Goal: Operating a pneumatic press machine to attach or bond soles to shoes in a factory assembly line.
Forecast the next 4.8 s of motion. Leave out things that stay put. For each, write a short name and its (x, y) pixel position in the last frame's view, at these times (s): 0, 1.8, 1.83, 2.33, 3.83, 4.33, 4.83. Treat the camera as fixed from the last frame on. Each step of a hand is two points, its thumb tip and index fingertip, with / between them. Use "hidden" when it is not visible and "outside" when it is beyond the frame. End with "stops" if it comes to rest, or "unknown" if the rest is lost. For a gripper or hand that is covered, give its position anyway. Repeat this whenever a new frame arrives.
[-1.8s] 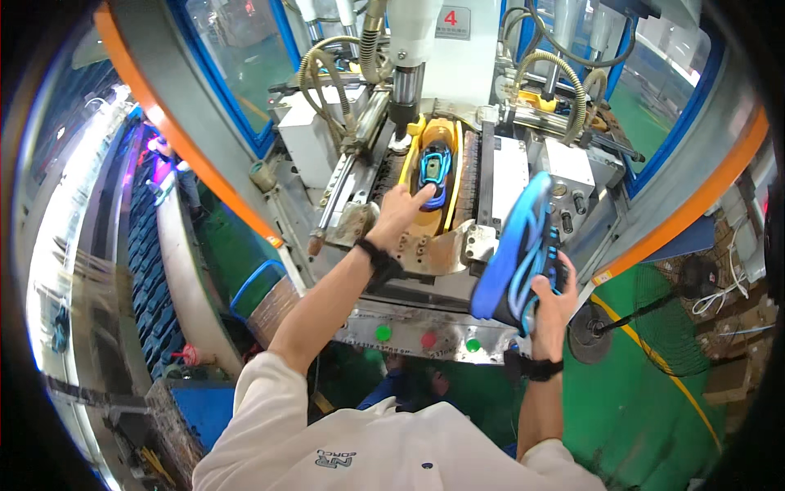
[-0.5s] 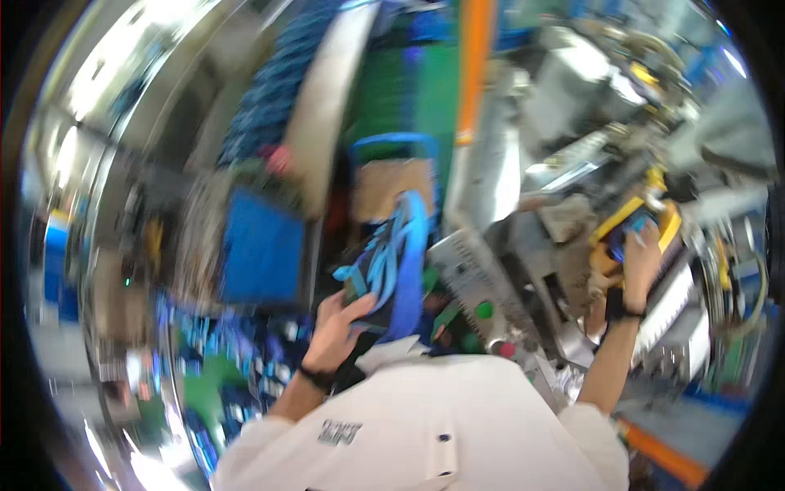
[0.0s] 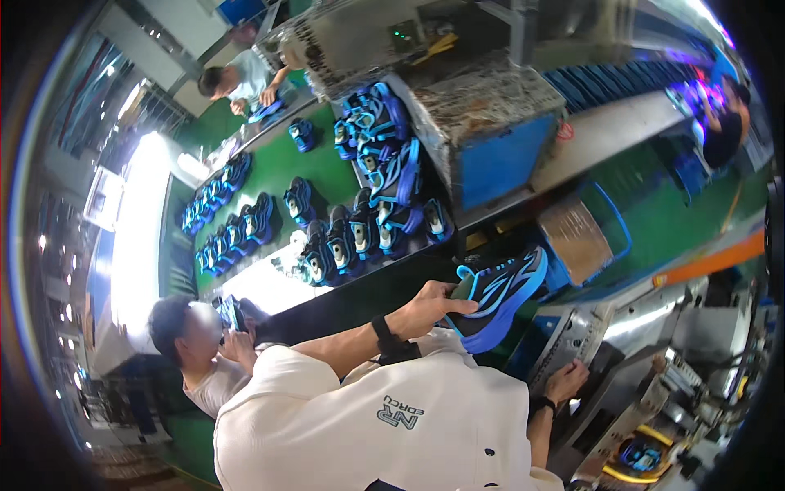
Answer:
black and blue sneaker: (497, 298) (325, 191) (326, 189) (314, 188) stops
black and blue sneaker: hidden outside outside outside outside outside (626, 450)
black and blue sneaker: hidden hidden hidden hidden (637, 465) (637, 460) (635, 320)
left hand: (474, 307)/(471, 306) (331, 210)/(315, 206) (333, 209)/(316, 205) (325, 185)/(309, 178) (629, 472)/(634, 455) (642, 457)/(638, 455) (622, 311)/(624, 295)
right hand: (570, 364)/(576, 361) outside outside outside outside outside (642, 452)/(642, 465)

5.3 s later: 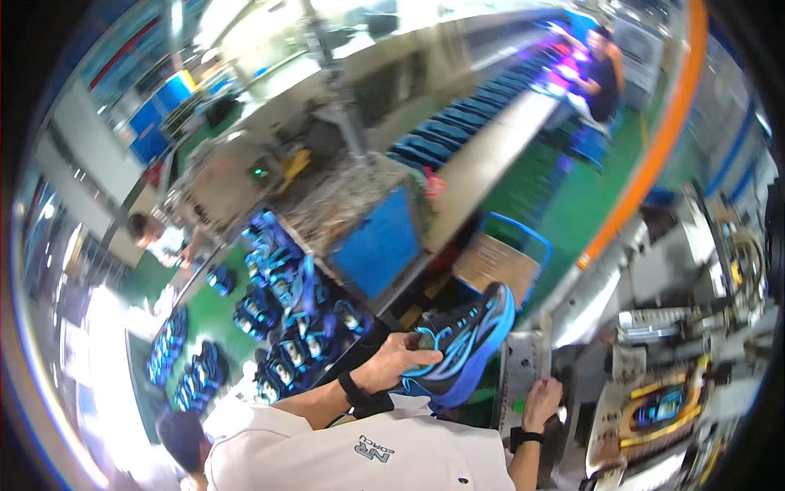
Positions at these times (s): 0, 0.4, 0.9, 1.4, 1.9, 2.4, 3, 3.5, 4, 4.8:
black and blue sneaker: (460, 347) (319, 342) (215, 280) (230, 253) hidden hidden hidden hidden hidden hidden
black and blue sneaker: hidden hidden hidden (194, 133) (192, 116) (271, 129) (568, 445) outside outside (669, 405)
black and blue sneaker: hidden hidden hidden hidden hidden hidden outside (664, 423) (666, 414) (506, 333)
left hand: (436, 355)/(436, 351) (317, 362)/(318, 360) (224, 292)/(224, 295) (239, 256)/(236, 262) (236, 266)/(235, 263) (241, 203)/(301, 196) (525, 457)/(573, 412) (658, 430)/(654, 415) (658, 408)/(654, 411) (462, 348)/(466, 345)
right hand: (542, 383)/(546, 379) (544, 361)/(549, 358) (250, 78)/(232, 69) (204, 122)/(188, 131) (191, 111)/(186, 100) (269, 43)/(286, 40) (543, 456)/(575, 455) outside unknown

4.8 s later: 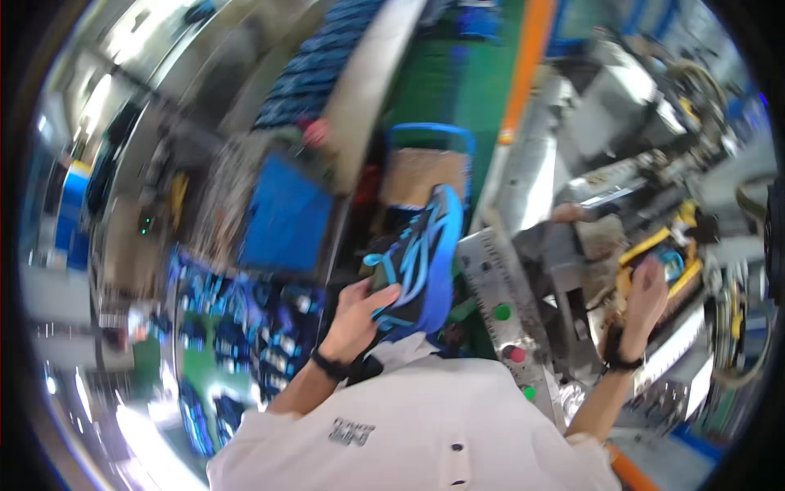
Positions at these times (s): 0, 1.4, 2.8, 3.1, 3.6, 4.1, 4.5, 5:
black and blue sneaker: (420, 266) (237, 327) stops
black and blue sneaker: hidden hidden (150, 121) (321, 271) (600, 368) (613, 447) (695, 354) (638, 263)
black and blue sneaker: hidden hidden hidden hidden (687, 339) (667, 261) (671, 278) (567, 233)
left hand: (397, 291)/(403, 283) (254, 333)/(250, 340) (182, 305)/(194, 268) (256, 282)/(318, 250) (591, 379)/(605, 335) (652, 272)/(648, 251) (653, 271)/(651, 277) (456, 270)/(467, 237)
right hand: (641, 268)/(649, 260) (111, 130)/(99, 135) unknown

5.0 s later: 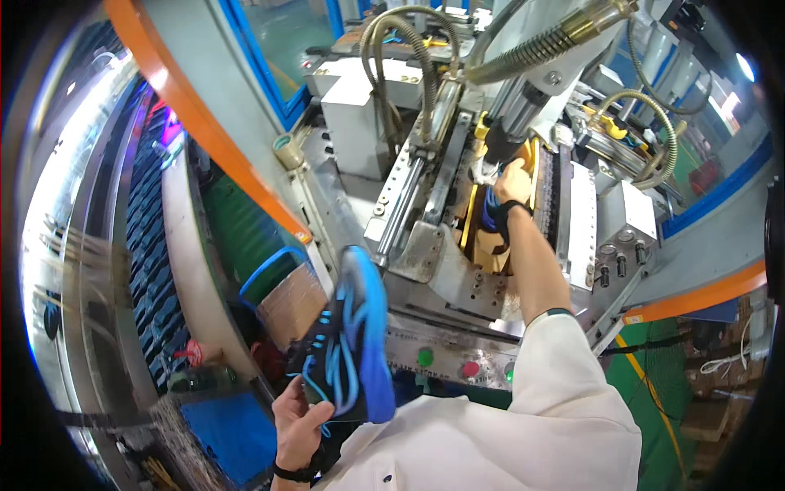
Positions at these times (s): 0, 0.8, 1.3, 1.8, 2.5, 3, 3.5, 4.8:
black and blue sneaker: (347, 340) outside outside outside outside outside hidden hidden
left hand: (333, 403)/(325, 368) outside outside outside outside outside outside (516, 195)/(491, 179)
right hand: (500, 174)/(518, 166) (407, 328)/(405, 323) (256, 339)/(253, 328) unknown

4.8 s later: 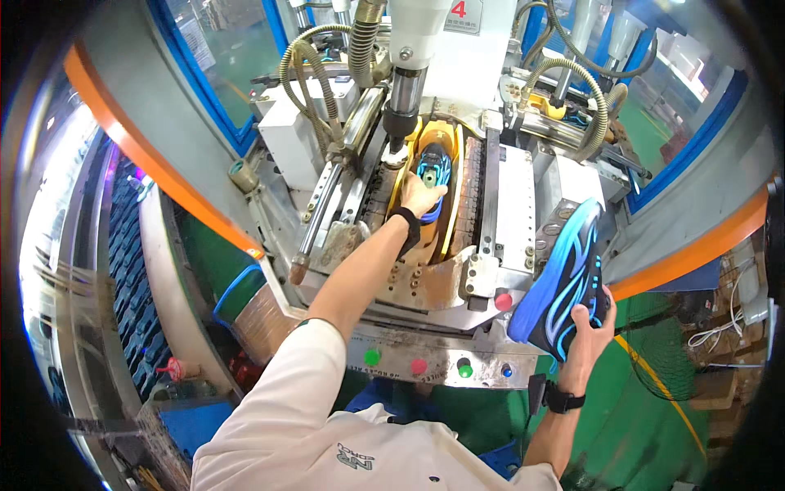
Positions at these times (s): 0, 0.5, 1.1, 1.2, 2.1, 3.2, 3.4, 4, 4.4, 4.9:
black and blue sneaker: (430, 179) (400, 231) (247, 389) (250, 400) outside outside stops
black and blue sneaker: hidden hidden hidden hidden hidden hidden hidden hidden (483, 363) (440, 201)
black and blue sneaker: (564, 282) (489, 174) (410, 184) (405, 197) hidden hidden hidden hidden hidden hidden
black and blue sneaker: hidden hidden hidden hidden hidden hidden hidden outside (281, 424) (566, 323)
left hand: (441, 189)/(416, 177) (376, 240)/(383, 242) (235, 427)/(237, 421) (248, 436)/(253, 427) outside outside outside outside/(170, 478) (287, 432)/(274, 393) (442, 201)/(424, 200)
right hand: (580, 308)/(599, 287) (494, 157)/(521, 150) (407, 193)/(426, 160) (386, 260)/(380, 236) (136, 381)/(131, 374) unknown

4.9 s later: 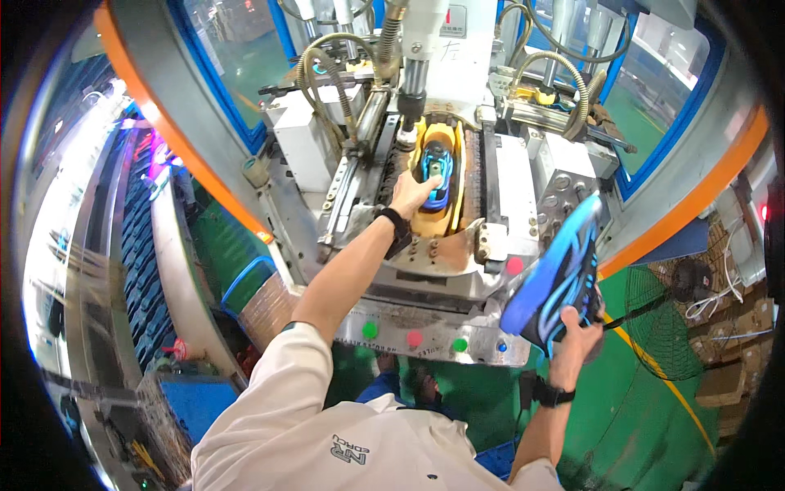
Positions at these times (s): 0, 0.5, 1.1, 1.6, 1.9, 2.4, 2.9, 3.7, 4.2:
black and blue sneaker: (435, 174) (417, 170) (230, 284) (236, 422) outside outside outside hidden hidden
black and blue sneaker: (558, 280) (544, 173) (428, 180) (408, 184) hidden hidden hidden hidden hidden
left hand: (439, 179)/(424, 181) (413, 174)/(418, 176) (230, 345)/(239, 333) (264, 434)/(271, 428) outside outside outside outside/(173, 490) (209, 405)/(223, 378)
right hand: (566, 305)/(588, 284) (553, 172)/(571, 166) (427, 163)/(442, 153) (349, 314)/(346, 311) (363, 308)/(356, 302) unknown

